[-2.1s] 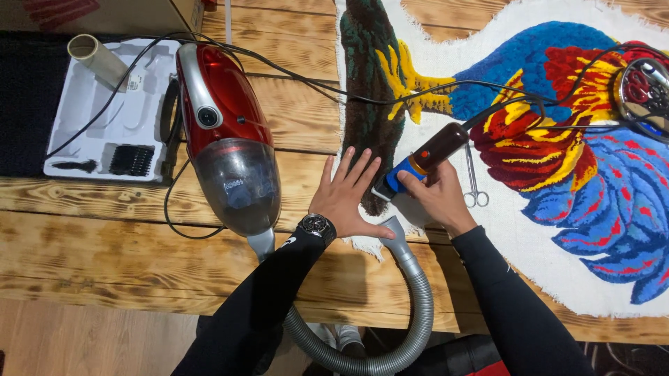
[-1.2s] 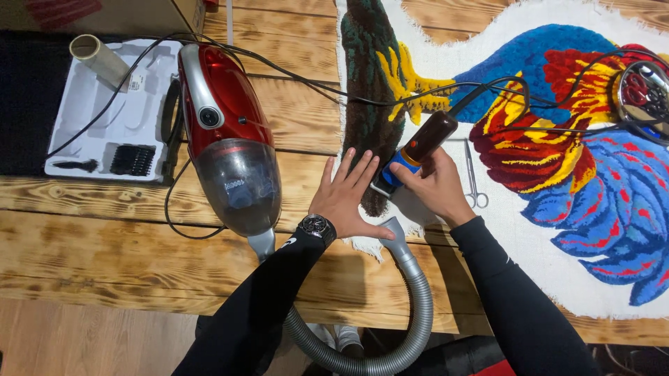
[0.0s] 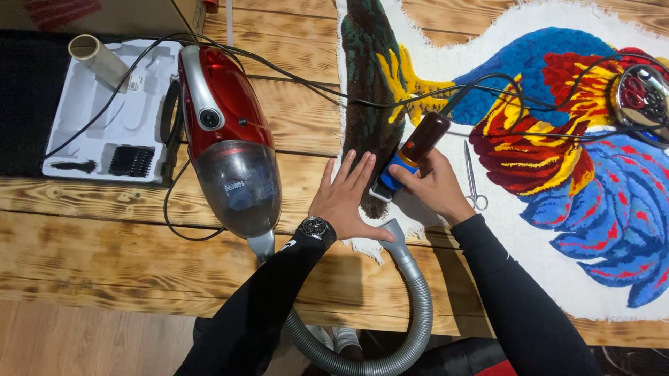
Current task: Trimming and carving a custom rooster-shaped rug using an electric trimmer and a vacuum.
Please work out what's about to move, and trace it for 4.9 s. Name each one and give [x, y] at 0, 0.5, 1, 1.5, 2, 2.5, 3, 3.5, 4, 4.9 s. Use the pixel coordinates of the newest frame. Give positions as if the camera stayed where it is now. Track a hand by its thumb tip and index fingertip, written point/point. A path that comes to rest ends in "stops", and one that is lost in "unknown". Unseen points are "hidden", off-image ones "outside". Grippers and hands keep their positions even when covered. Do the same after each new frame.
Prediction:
maroon and blue electric trimmer: [412, 154] [401, 151] [395, 149] [396, 145] [392, 147] [391, 143] [381, 160] [384, 163] [388, 166] [422, 170]
left hand: [391, 244]/[368, 154] [391, 245]/[364, 152] [391, 244]/[362, 155] [393, 242]/[363, 156] [393, 241]/[358, 159] [393, 242]/[355, 163] [393, 241]/[353, 168] [393, 241]/[355, 166] [393, 241]/[356, 162] [394, 242]/[359, 158]
right hand: [392, 171]/[399, 157] [384, 168]/[390, 150] [379, 167]/[386, 144] [381, 165]/[387, 142] [377, 168]/[382, 143] [376, 169]/[380, 144] [371, 185]/[371, 159] [373, 188]/[372, 163] [377, 192]/[376, 163] [400, 194]/[406, 178]

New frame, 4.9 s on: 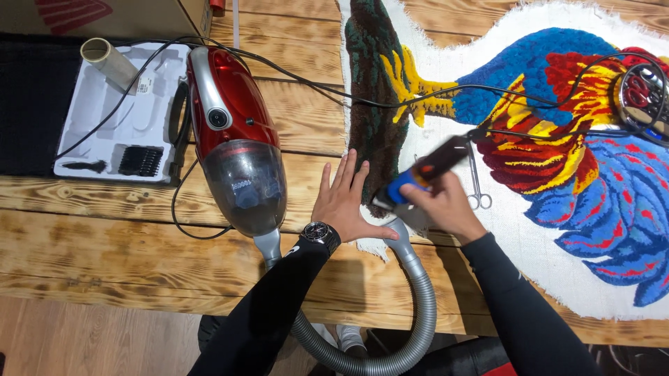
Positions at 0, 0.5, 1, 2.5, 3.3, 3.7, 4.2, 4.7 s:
maroon and blue electric trimmer: [422, 172] [448, 180] [443, 182] [436, 191] [438, 206] [441, 215] [436, 221] [443, 223]
right hand: [401, 195]/[407, 180] [439, 178]/[436, 181] [429, 184]/[429, 185] [419, 196]/[422, 195] [420, 207]/[423, 211] [422, 211]/[422, 212] [416, 217]/[418, 217] [431, 219]/[428, 222]

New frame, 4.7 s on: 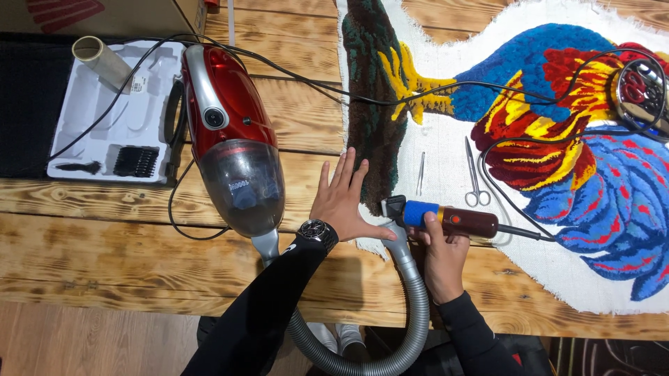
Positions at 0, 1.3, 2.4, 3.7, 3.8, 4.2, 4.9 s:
maroon and blue electric trimmer: [441, 218] [446, 224] [435, 229] [423, 237] [422, 237] [426, 239] [419, 239]
right hand: [429, 214]/[426, 217] [435, 230]/[446, 213] [419, 235]/[437, 221] [403, 246]/[420, 221] [402, 246]/[418, 221] [406, 247]/[425, 222] [398, 247]/[416, 223]

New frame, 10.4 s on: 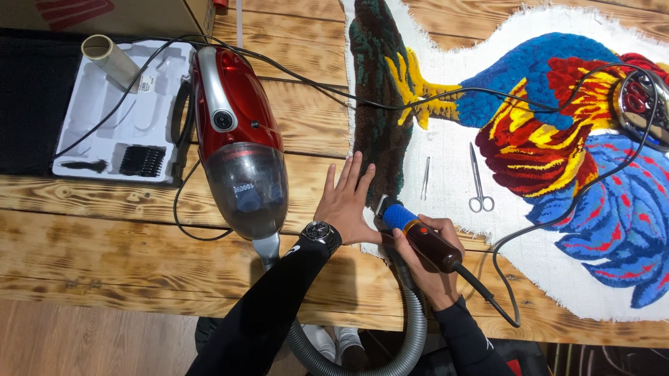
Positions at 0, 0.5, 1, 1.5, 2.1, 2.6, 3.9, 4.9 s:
maroon and blue electric trimmer: [417, 232] [413, 226] [413, 225] [413, 221] [456, 206] [478, 211] [481, 202] [479, 193]
grey vacuum hose with nozzle: [413, 303] [413, 303] [413, 303] [413, 303] [413, 303] [413, 303] [413, 303] [433, 313]
right hand: [396, 235]/[419, 222] [394, 230]/[415, 215] [394, 229]/[415, 212] [395, 228]/[414, 208] [445, 214]/[452, 200] [481, 207]/[471, 210] [488, 170]/[478, 179] [407, 282]/[418, 249]

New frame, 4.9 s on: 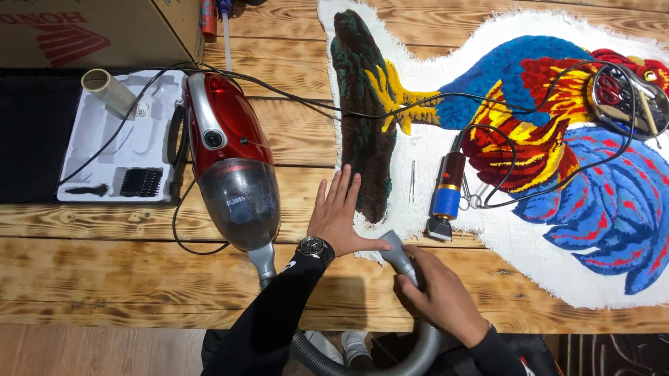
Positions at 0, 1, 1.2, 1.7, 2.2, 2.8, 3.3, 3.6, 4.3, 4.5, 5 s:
grey vacuum hose with nozzle: [423, 308] [461, 259] [477, 268] [458, 281] [479, 299] [473, 303] [468, 311] [434, 303] [453, 314] [426, 318] [396, 316]
red handheld vacuum cleaner: [231, 162] [231, 162] [231, 162] [231, 162] [231, 162] [231, 162] [231, 162] [231, 162] [231, 162] [231, 162] [238, 178]
left hand: [386, 252]/[354, 172] [382, 254]/[376, 182] [382, 253]/[375, 182] [382, 252]/[375, 182] [381, 254]/[375, 182] [381, 256]/[374, 181] [381, 257]/[373, 180] [379, 256]/[373, 181] [376, 257]/[366, 187] [349, 235]/[327, 190] [271, 221]/[194, 188]
right hand: [399, 280]/[408, 248] [420, 222]/[406, 199] [432, 234]/[415, 209] [412, 234]/[404, 207] [429, 241]/[426, 214] [422, 244]/[416, 216] [422, 250]/[419, 223] [392, 243]/[388, 215] [449, 269]/[444, 263] [415, 283]/[415, 269] [388, 280]/[386, 272]

